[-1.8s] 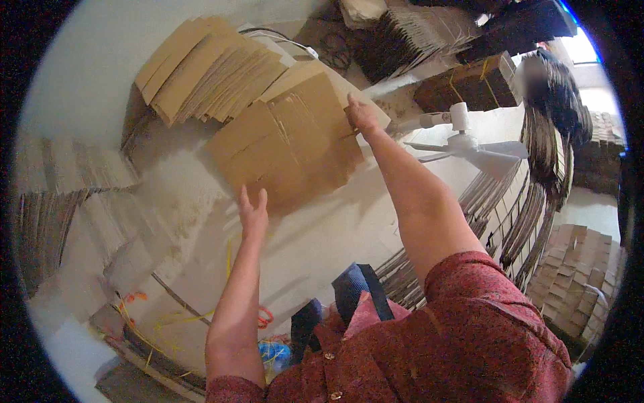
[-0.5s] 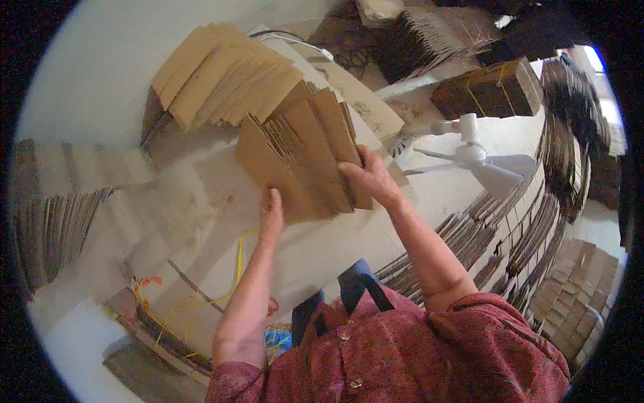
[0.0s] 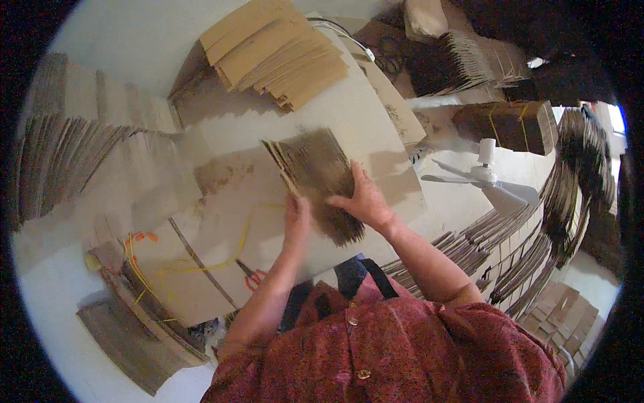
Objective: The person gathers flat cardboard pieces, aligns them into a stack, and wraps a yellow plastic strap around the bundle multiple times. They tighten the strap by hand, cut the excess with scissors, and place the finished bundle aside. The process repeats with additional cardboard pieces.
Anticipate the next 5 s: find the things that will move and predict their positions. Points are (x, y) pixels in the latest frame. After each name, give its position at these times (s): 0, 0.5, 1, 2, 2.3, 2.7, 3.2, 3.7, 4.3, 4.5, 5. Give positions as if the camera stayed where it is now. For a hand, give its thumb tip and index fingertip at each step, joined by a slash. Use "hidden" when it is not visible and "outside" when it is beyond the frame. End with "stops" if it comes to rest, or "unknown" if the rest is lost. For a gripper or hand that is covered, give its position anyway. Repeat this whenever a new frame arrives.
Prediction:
stack of flat brown cardboard pieces: (317, 181) (325, 171) (313, 182) (215, 258) (228, 240) (242, 241) (238, 241) (248, 232) stops
orange-handled scissors: (252, 275) (252, 275) (252, 275) (252, 275) (252, 275) (252, 275) (266, 275) (243, 280) (235, 284) (213, 299) (202, 300)
left hand: (304, 196)/(298, 186) (356, 202)/(346, 191) (347, 193)/(331, 181) (251, 278)/(236, 263) (264, 248)/(253, 235) (257, 277)/(242, 269) (254, 282)/(245, 279) (248, 289)/(243, 283) (238, 293)/(236, 286) (217, 304)/(214, 297) (242, 256)/(241, 254)
right hand: (331, 199)/(353, 163) (337, 197)/(373, 148) (342, 191)/(348, 159) (261, 246)/(254, 238) (278, 216)/(273, 217) (277, 219)/(283, 207) (272, 217)/(279, 207) (278, 212)/(292, 201) (277, 213)/(292, 200) (280, 214)/(292, 204) (280, 212)/(288, 205)

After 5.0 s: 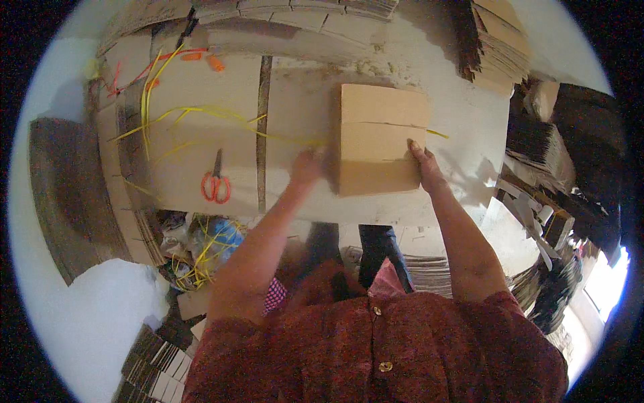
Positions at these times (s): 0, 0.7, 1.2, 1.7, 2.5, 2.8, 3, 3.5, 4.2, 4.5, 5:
stack of flat brown cardboard pieces: (380, 138) (393, 139) (368, 146) (379, 142) (378, 150) (325, 137) (311, 134) (301, 134) stops
stack of flat brown cardboard pieces: (493, 32) (493, 32) (493, 32) (493, 32) (493, 32) (493, 32) (493, 32) (493, 32) (515, 34) (512, 36) (517, 56)
left hand: (320, 157)/(314, 155) (356, 151)/(352, 147) (311, 165)/(316, 163) (336, 166)/(329, 158) (327, 183)/(322, 172) (276, 167)/(286, 164) (252, 172)/(257, 171) (422, 104)/(418, 101) (478, 5)/(452, 8) (475, 25)/(461, 20) (469, 37)/(451, 39)
right hand: (413, 144)/(408, 142) (431, 147)/(418, 148) (409, 157)/(401, 156) (410, 148)/(407, 145) (420, 164)/(414, 165) (356, 152)/(365, 144) (347, 144)/(365, 130) (466, 112)/(475, 110) (533, 63)/(521, 63) (518, 61)/(510, 64) (511, 83)/(503, 88)

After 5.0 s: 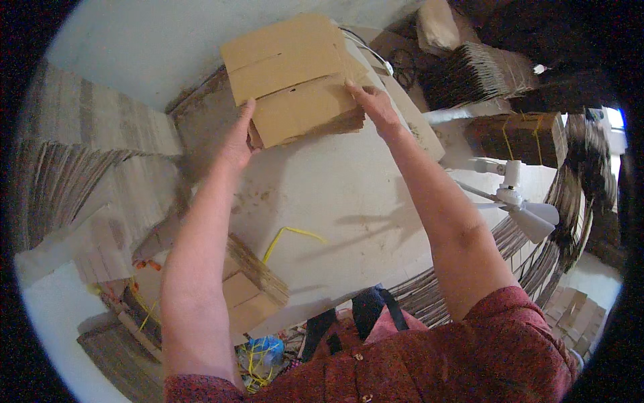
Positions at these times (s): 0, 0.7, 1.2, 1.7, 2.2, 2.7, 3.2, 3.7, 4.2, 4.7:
stack of flat brown cardboard pieces: (252, 285) (252, 285) (252, 285) (252, 285) (252, 285) (252, 285) (252, 285) (252, 285) (252, 285) (232, 294)
stack of flat brown cardboard pieces: (292, 81) (321, 195) (350, 209) (375, 210) (384, 221) (375, 223) (248, 318) (219, 304) (216, 310) hidden
left hand: (257, 106)/(261, 113) (307, 242)/(290, 227) (352, 261)/(308, 238) (375, 247)/(344, 223) (379, 250)/(357, 225) (379, 245)/(351, 218) (267, 342)/(261, 314) (227, 306)/(232, 297) (239, 288)/(236, 279) (218, 299)/(227, 289)
right hand: (347, 87)/(356, 92) (374, 211)/(358, 208) (382, 235)/(390, 208) (392, 229)/(402, 204) (416, 220)/(401, 221) (403, 225)/(385, 220) (281, 348)/(274, 311) (225, 323)/(209, 306) (232, 309)/(219, 291) (251, 296)/(247, 267)

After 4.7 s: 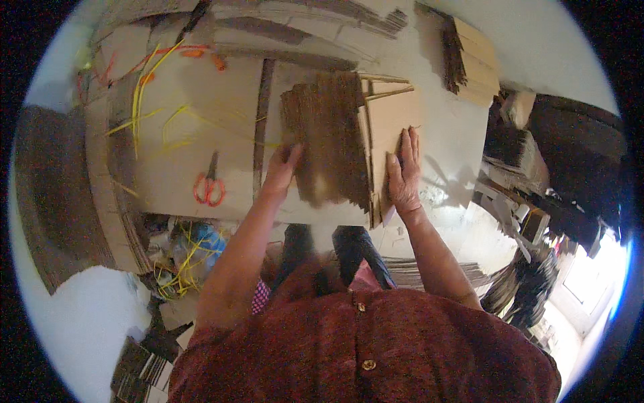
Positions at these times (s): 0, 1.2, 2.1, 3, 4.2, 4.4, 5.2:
stack of flat brown cardboard pieces: (337, 146) (384, 153) (383, 153) (429, 157) (434, 157) (436, 160) (432, 171)
left hand: (299, 144)/(302, 144) (354, 162)/(339, 151) (327, 155)/(321, 152) (380, 155)/(394, 148) (432, 167)/(410, 127) (432, 165)/(411, 126) (407, 140)/(404, 137)
right hand: (389, 155)/(407, 129) (437, 164)/(432, 154) (431, 162)/(428, 149) (487, 173)/(457, 154) (456, 181)/(460, 157) (455, 181)/(459, 159) (471, 180)/(453, 171)

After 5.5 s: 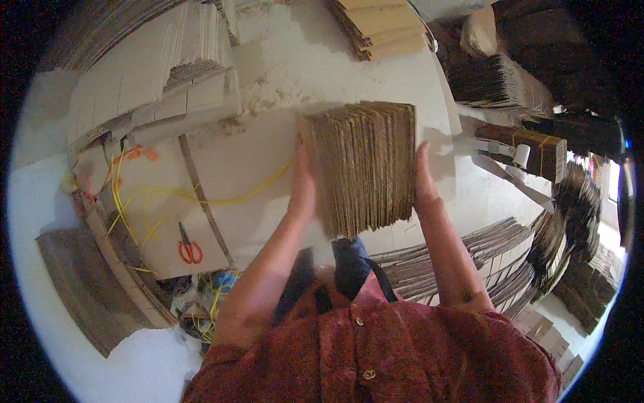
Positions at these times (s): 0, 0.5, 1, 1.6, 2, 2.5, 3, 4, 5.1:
stack of flat brown cardboard pieces: (360, 166) (358, 159) (357, 155) (354, 167) (362, 160) (405, 143) (257, 196) (306, 196) (288, 215)
left hand: (303, 148)/(321, 144) (323, 183)/(303, 154) (336, 177)/(308, 140) (331, 187)/(310, 161) (339, 173)/(316, 154) (391, 188)/(341, 144) (237, 232)/(222, 218) (284, 219)/(269, 201) (241, 246)/(228, 229)
right hand: (429, 141)/(389, 142) (412, 167)/(392, 162) (388, 165)/(391, 144) (383, 174)/(385, 149) (393, 169)/(394, 155) (451, 173)/(451, 149) (281, 206)/(290, 165) (327, 202)/(330, 181) (317, 217)/(321, 199)

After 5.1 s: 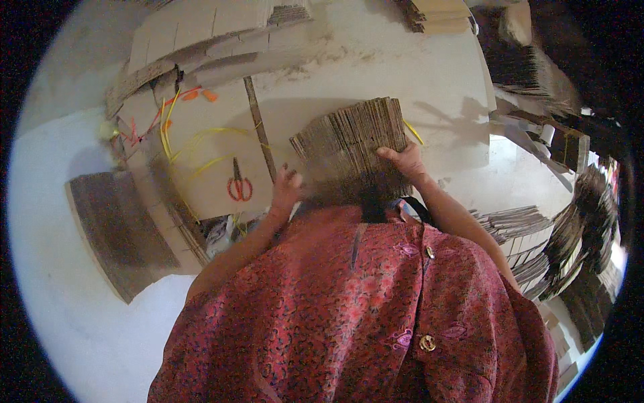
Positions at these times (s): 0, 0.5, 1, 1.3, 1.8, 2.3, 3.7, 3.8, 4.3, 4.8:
left hand: (301, 177)/(287, 163) (290, 154)/(274, 141) (283, 160)/(277, 141) (284, 163)/(277, 150) (290, 160)/(281, 142) (296, 156)/(284, 143) (298, 155)/(295, 142) (299, 153)/(295, 141) (306, 152)/(300, 137) (308, 150)/(298, 137)

